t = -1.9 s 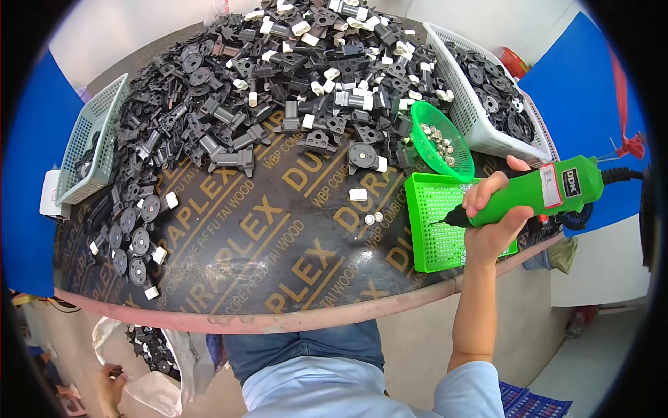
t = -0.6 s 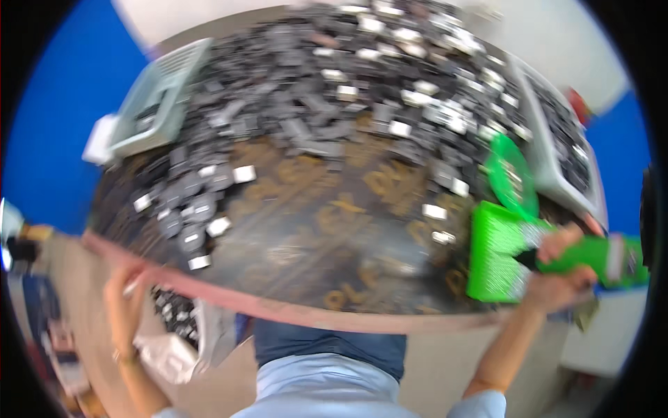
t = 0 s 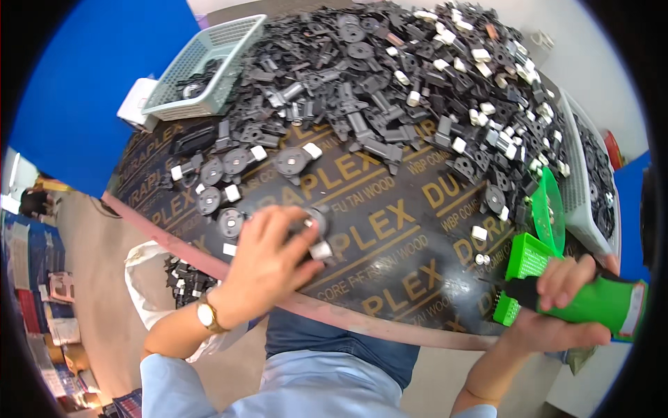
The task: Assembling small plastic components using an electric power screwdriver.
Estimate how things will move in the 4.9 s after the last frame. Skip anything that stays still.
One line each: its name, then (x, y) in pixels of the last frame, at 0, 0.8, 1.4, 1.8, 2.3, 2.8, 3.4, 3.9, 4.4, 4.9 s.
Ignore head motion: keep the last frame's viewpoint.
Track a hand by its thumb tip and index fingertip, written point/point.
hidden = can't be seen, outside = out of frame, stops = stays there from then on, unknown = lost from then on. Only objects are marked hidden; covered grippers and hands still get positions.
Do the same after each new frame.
green electric screwdriver: (590, 303) (560, 260) (555, 220) (606, 302) (597, 297) (597, 295) (612, 308) (570, 230) (546, 182) (616, 282)
black disc assembly with white tip: (312, 225) (427, 267) (428, 267) (411, 264) (403, 261) (407, 262) (416, 259) (438, 253) (439, 252) (428, 249)
left hand: (310, 265)/(317, 226) (405, 298)/(431, 267) (412, 299)/(433, 269) (399, 298)/(422, 267) (397, 297)/(420, 264) (397, 296)/(422, 265) (398, 288)/(427, 260) (417, 280)/(444, 255) (416, 274)/(443, 254) (411, 282)/(431, 255)
right hand: (606, 348)/(605, 244) (562, 321)/(538, 188) (490, 243)/(503, 187) (601, 325)/(607, 252) (594, 314)/(592, 258) (590, 314)/(590, 259) (610, 325)/(608, 260) (565, 270)/(528, 168) (481, 212)/(493, 163) (613, 317)/(602, 222)

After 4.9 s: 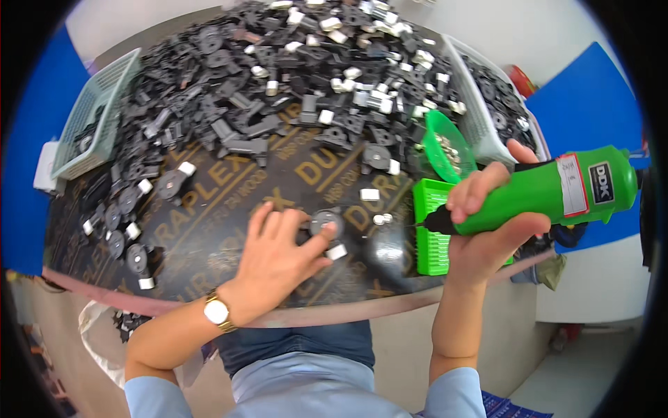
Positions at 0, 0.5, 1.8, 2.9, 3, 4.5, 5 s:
green electric screwdriver: (543, 194) (530, 208) (462, 205) (541, 206) (539, 204) (482, 166) (427, 148)
black disc assembly with white tip: (327, 227) (322, 228) (329, 225) (165, 323) (142, 331) hidden hidden
black disc assembly with white tip: (377, 158) (377, 158) (377, 158) (377, 158) (377, 158) (308, 211) (313, 215)
left hand: (317, 264)/(325, 231) (320, 264)/(327, 230) (328, 247)/(331, 226) (191, 331)/(179, 300) (161, 344)/(150, 322) (304, 228)/(309, 210) (310, 239)/(308, 219)
right hand: (553, 232)/(503, 139) (528, 227)/(507, 175) (472, 272)/(405, 147) (547, 218)/(522, 169) (544, 218)/(520, 169) (506, 214)/(431, 117) (390, 205)/(356, 113)

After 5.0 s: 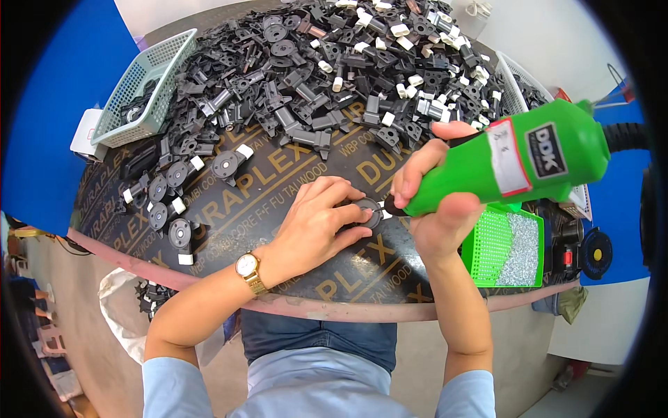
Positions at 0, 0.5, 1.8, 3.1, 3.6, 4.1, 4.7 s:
green electric screwdriver: (499, 164) (421, 93) (566, 212) (495, 133) (571, 217) (564, 208) (539, 201)
black disc assembly with white tip: (368, 213) hidden (364, 220) (378, 223) (380, 221) (370, 228) (382, 235)
left hand: (363, 236)/(364, 217) (361, 235)/(360, 218) (358, 260)/(366, 226) (363, 257)/(377, 229) (347, 244)/(379, 225) (349, 241)/(370, 229) (355, 248)/(388, 232)
right hand: (471, 211)/(432, 120) (347, 138)/(390, 105) (556, 224)/(545, 184) (429, 160)/(449, 120) (566, 225)/(554, 185) (552, 215)/(542, 183) (527, 252)/(481, 145)

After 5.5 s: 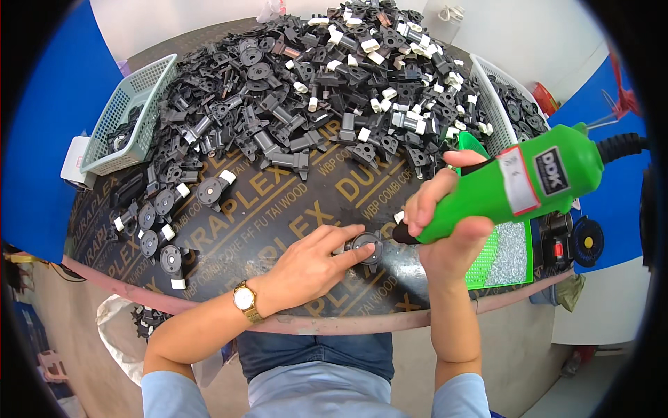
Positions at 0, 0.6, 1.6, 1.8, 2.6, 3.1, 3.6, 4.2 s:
green electric screwdriver: (505, 187) (510, 212) (479, 166) (457, 170) (562, 228) (558, 227) (544, 194) (542, 189)
black disc assembly with white tip: (210, 191) (210, 191) (210, 191) (210, 191) (210, 191) (212, 189) (290, 247) (346, 243)
left hand: (349, 267)/(374, 245) (357, 260)/(354, 250) (365, 270)/(366, 232) (367, 274)/(365, 238) (139, 353)/(129, 338) (215, 213)/(211, 181) (278, 276)/(290, 251) (330, 271)/(344, 245)
right hand: (485, 233)/(440, 151) (531, 267)/(452, 156) (418, 222)/(414, 160) (367, 208)/(399, 173) (568, 236)/(554, 195) (554, 244)/(540, 188) (537, 209)/(525, 166) (530, 196)/(521, 165)

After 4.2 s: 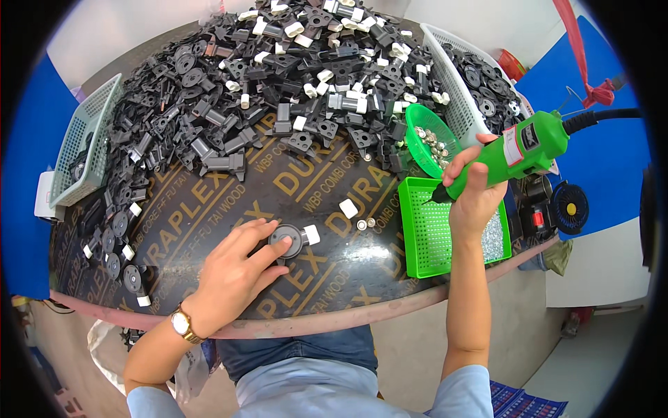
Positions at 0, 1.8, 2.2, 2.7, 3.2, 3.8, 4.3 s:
green electric screwdriver: (504, 156) (522, 169) (509, 164) (506, 160) (420, 166) (326, 129) (291, 115)
black disc assembly with white tip: (287, 241) (297, 238) (293, 239) (293, 237) (298, 233) (302, 235) hidden
left hand: (277, 271)/(285, 243) (291, 264)/(297, 241) (287, 265)/(294, 241) (291, 266)/(292, 240) (298, 264)/(296, 235) (298, 268)/(299, 239) (295, 268)/(298, 245)
right hand: (487, 166)/(478, 131) (515, 180)/(495, 133) (498, 182)/(482, 138) (493, 161)/(484, 133) (418, 230)/(353, 111) (249, 202)/(274, 130) (210, 219)/(254, 132)

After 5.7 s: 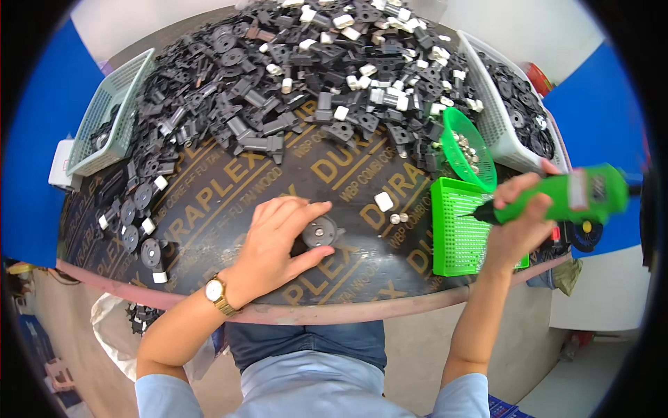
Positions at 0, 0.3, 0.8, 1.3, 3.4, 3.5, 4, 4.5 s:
green electric screwdriver: (558, 198) (523, 201) (440, 167) (422, 138) (453, 169) (442, 169) (377, 150) (466, 172)
black disc assembly with white tip: (151, 254) (151, 254) (151, 254) (151, 254) (312, 239) (315, 238) (318, 235) (322, 237)
left hand: (327, 252)/(328, 208) (329, 253)/(333, 195) (330, 253)/(333, 203) (329, 258)/(330, 218) (317, 277)/(321, 239) (322, 276)/(324, 236) (327, 273)/(323, 235) (335, 270)/(329, 235)
right hand: (551, 201)/(542, 161) (538, 240)/(475, 125) (374, 228)/(367, 135) (325, 190)/(369, 126) (498, 249)/(423, 106) (473, 248)/(393, 110) (290, 206)/(333, 136) (429, 190)/(445, 116)

